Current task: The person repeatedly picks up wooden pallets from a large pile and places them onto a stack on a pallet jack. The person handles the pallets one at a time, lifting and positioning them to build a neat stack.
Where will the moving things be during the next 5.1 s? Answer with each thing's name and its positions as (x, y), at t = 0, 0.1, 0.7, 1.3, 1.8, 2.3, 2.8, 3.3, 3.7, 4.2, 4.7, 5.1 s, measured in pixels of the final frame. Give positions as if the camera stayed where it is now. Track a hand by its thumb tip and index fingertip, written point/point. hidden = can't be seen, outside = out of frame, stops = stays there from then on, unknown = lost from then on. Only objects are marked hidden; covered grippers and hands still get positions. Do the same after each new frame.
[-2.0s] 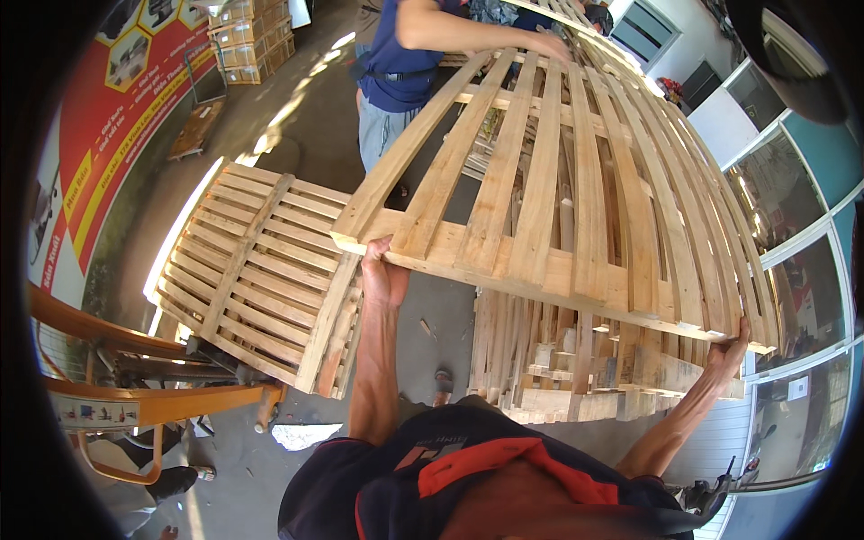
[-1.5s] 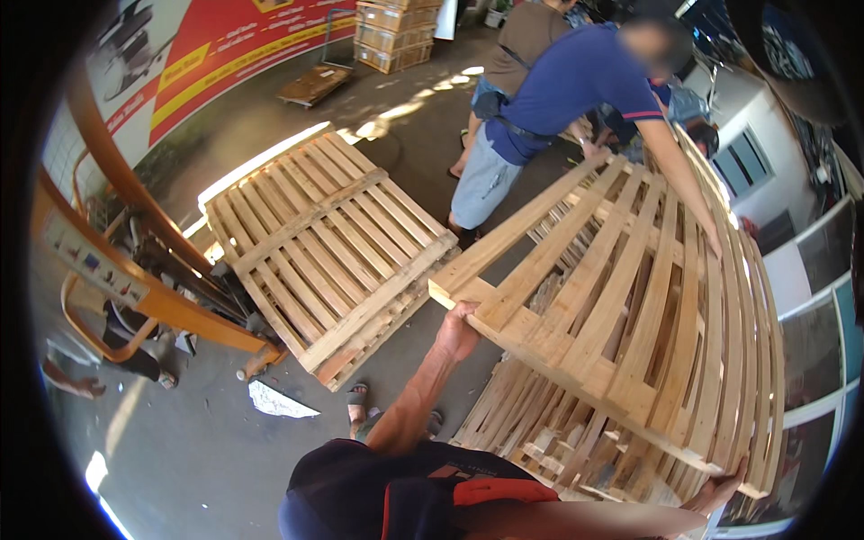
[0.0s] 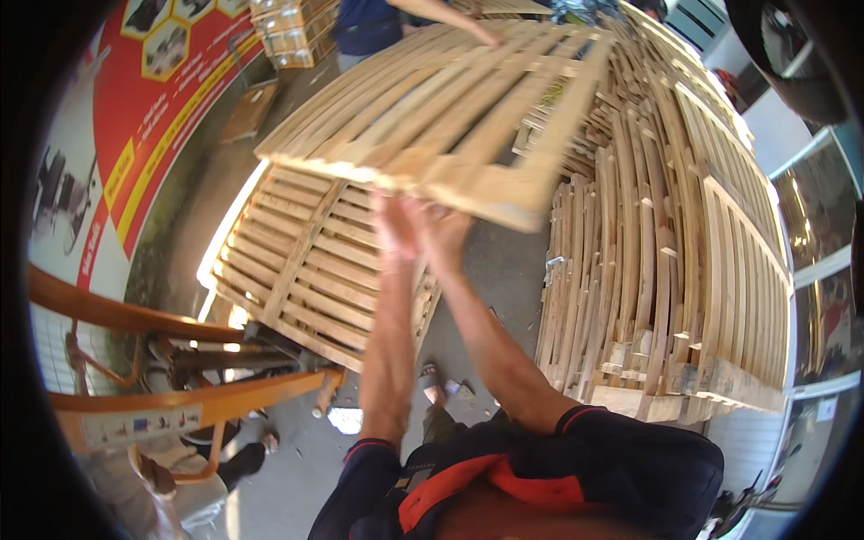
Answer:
slatted wooden pallet: (439, 97) (423, 99) (344, 294) stops
slatted wooden pallet with crossboards: (743, 277) (743, 277) (743, 277) (743, 277) (776, 283) (748, 304) (678, 363) (716, 361) (717, 347) (697, 337) (760, 408) (747, 460)
left hand: (367, 191)/(410, 175) (331, 196)/(374, 179) (392, 353)/(401, 360) (495, 340)/(493, 346) (711, 345)/(700, 351) (679, 318)/(673, 326) (591, 337)/(585, 344) (579, 344)/(563, 333) (555, 323)/(560, 330) (562, 397)/(551, 369) (420, 399)/(422, 362) (385, 456)/(391, 424)
right hand: (424, 204)/(450, 185) (386, 244)/(412, 210) (533, 379)/(530, 356) (761, 373)/(769, 364) (747, 378)/(747, 371) (735, 373)/(735, 371) (677, 417)/(681, 414) (739, 456)/(748, 459) (735, 456)/(738, 467) (733, 461)/(728, 470) (709, 501)/(700, 505) (710, 488)/(705, 479)

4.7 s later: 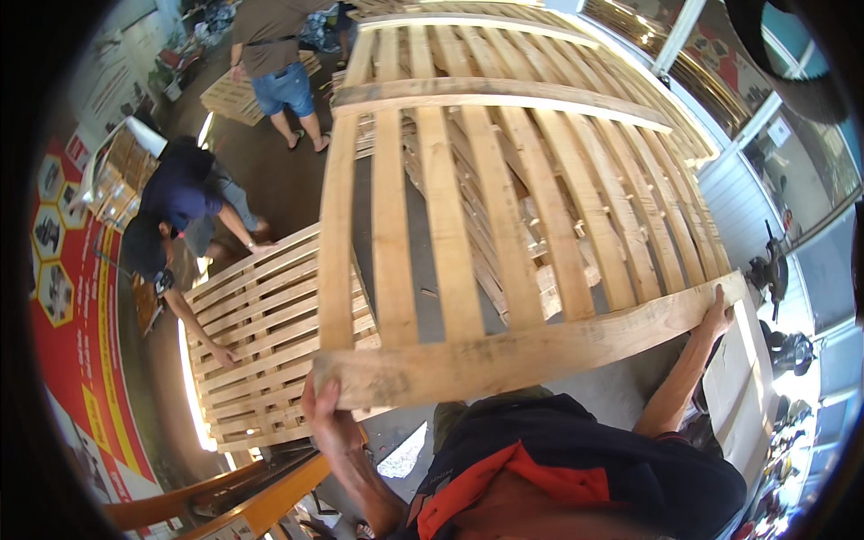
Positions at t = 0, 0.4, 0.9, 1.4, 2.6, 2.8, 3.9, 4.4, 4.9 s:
slatted wooden pallet with crossboards: (513, 142) (498, 142) (497, 152) (491, 159) (461, 173) (449, 171) (431, 188) (433, 165) (406, 185)
left hand: (335, 380)/(330, 356) (360, 446)/(356, 421) (396, 478)/(394, 457) (412, 486)/(411, 464) (407, 476)/(406, 460) (408, 475)/(405, 458) (392, 465)/(387, 453) (387, 460)/(393, 446) (367, 467)/(379, 452)
right hand: (723, 279)/(721, 289) (714, 269)/(704, 266) (713, 244)/(702, 241) (709, 233)/(698, 230) (706, 218)/(697, 214) (702, 220)/(697, 213) (697, 208)/(693, 201) (706, 216)/(695, 211) (668, 160)/(662, 163)

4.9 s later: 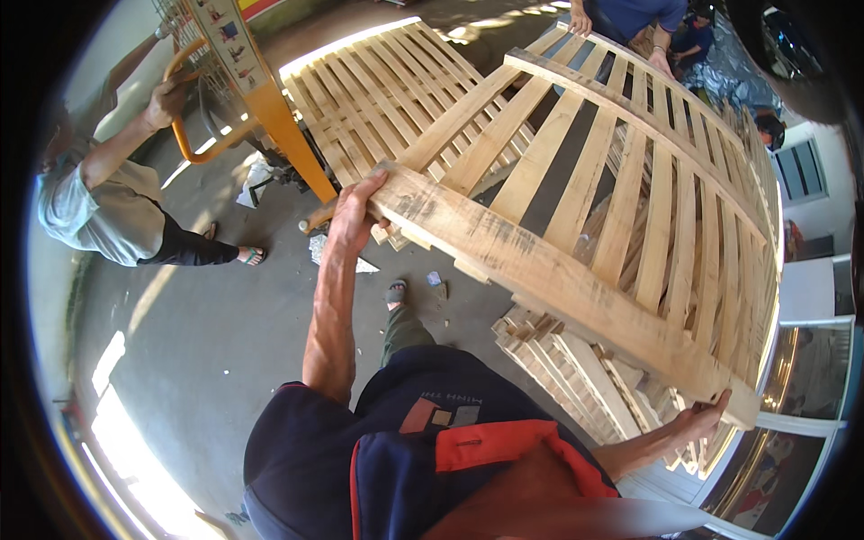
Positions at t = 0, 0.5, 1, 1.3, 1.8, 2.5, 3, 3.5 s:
slatted wooden pallet with crossboards: (628, 169) (611, 124) (567, 107) (497, 85) (411, 96) (388, 132) stops
left hand: (379, 174)/(394, 188) (388, 191)/(403, 198) (361, 231)/(372, 227) (352, 238)/(358, 234) (337, 261)/(342, 264) (371, 299)/(359, 304) (372, 269)/(371, 271) (548, 298)/(545, 298)
right hand: (729, 392)/(721, 393) (716, 330)/(710, 332) (663, 276)/(659, 276) (629, 232)/(626, 233) (554, 183)/(553, 184) (529, 236)/(544, 233) (596, 288)/(612, 275) (699, 378)/(719, 380)

